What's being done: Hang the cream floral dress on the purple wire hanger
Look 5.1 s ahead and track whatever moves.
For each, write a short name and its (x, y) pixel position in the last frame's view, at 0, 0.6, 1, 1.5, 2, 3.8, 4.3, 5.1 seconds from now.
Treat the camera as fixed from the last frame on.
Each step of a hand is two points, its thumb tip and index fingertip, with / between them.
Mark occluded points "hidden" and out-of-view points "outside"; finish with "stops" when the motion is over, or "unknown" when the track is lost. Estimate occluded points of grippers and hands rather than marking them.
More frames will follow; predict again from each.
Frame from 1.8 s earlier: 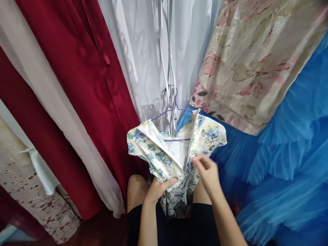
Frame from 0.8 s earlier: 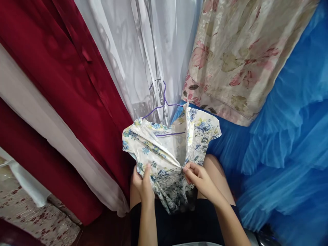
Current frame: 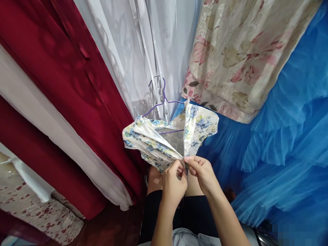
cream dress with blue floral print: (172, 147) (170, 146) (175, 149) (173, 148) (182, 151) (209, 201) (196, 182) (168, 164)
left hand: (185, 171)/(186, 174) (188, 178)/(187, 179) (169, 119)/(169, 113) (129, 106)/(132, 108) (140, 152)/(141, 154) (197, 203)/(190, 204) (153, 181)/(145, 183) (139, 120)/(139, 117)
right hand: (185, 156)/(187, 165) (174, 110)/(176, 116) (177, 114)/(177, 120) (173, 131)/(177, 136) (190, 154)/(191, 159) (207, 180)/(213, 190) (220, 148)/(217, 151) (193, 140)/(188, 119)

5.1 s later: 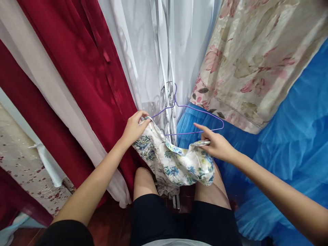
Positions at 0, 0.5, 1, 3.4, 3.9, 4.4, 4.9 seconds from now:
cream dress with blue floral print: (173, 164) (181, 153) (181, 153) hidden (161, 161) (164, 154) (166, 156)
purple wire hanger: (177, 118) (177, 118) (177, 118) hidden hidden (165, 112) (165, 112)
left hand: (149, 120)/(149, 117) (148, 119)/(151, 117) (143, 115)/(145, 115) unknown
right hand: (199, 144)/(195, 124) (217, 114)/(213, 125) (218, 114)/(205, 124) (183, 177)/(180, 145) (198, 125)/(201, 116) (174, 162)/(174, 168) (177, 166)/(178, 174)

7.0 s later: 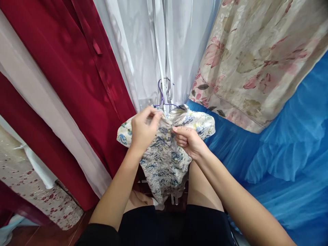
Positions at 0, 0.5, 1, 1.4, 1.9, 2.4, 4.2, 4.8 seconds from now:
cream dress with blue floral print: (167, 154) (169, 147) (180, 155) (179, 174) (194, 207) (188, 156) (175, 147) (132, 200)
purple wire hanger: (165, 109) (165, 109) (165, 109) (165, 109) (165, 109) (165, 109) (160, 106) (110, 162)
left hand: (160, 112)/(159, 116) (119, 122)/(120, 127) unknown
right hand: (172, 129)/(178, 135) (166, 149)/(175, 155) (186, 164)/(189, 169) (194, 167)/(192, 168) (189, 195)/(193, 196) (201, 113)/(202, 115) (199, 102)/(200, 107) (171, 145)/(168, 135)

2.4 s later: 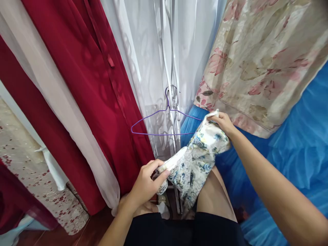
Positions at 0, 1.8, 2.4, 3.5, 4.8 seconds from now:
cream dress with blue floral print: (196, 161) (183, 151) (144, 200) (177, 155) (173, 155)
purple wire hanger: (169, 122) (169, 112) (126, 163) (180, 113) (179, 119)
left hand: (167, 170)/(166, 172) (150, 117)/(150, 110) (147, 117)/(151, 136) (145, 137)/(137, 125) (154, 156)/(159, 152)
right hand: (207, 118)/(208, 120) (205, 108)/(206, 112) (179, 149)/(175, 139) (224, 119)/(223, 122) (176, 158)/(178, 163)

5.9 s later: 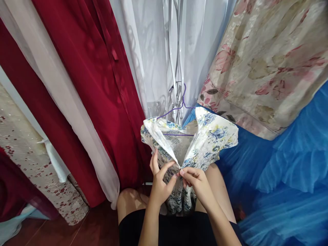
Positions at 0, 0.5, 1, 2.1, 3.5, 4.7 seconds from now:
cream dress with blue floral print: (184, 154) (181, 158) (185, 150) (180, 153) (186, 155) (192, 196)
left hand: (174, 173)/(175, 164) (179, 174)/(182, 176) (181, 174)/(184, 176) (180, 178)/(185, 179) (142, 142)/(143, 144) (186, 170)/(191, 178)
right hand: (179, 170)/(181, 180) (204, 129)/(204, 138) (181, 166)/(187, 173) (192, 114)/(189, 117) (191, 158)/(187, 164) (189, 203)/(186, 197)

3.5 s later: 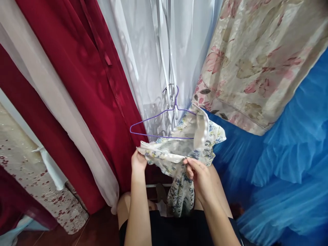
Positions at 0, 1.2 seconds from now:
cream dress with blue floral print: (183, 156) (190, 196)
left hand: (140, 146)/(141, 147) (183, 170)/(189, 178)
right hand: (187, 159)/(184, 164) (187, 203)/(184, 197)

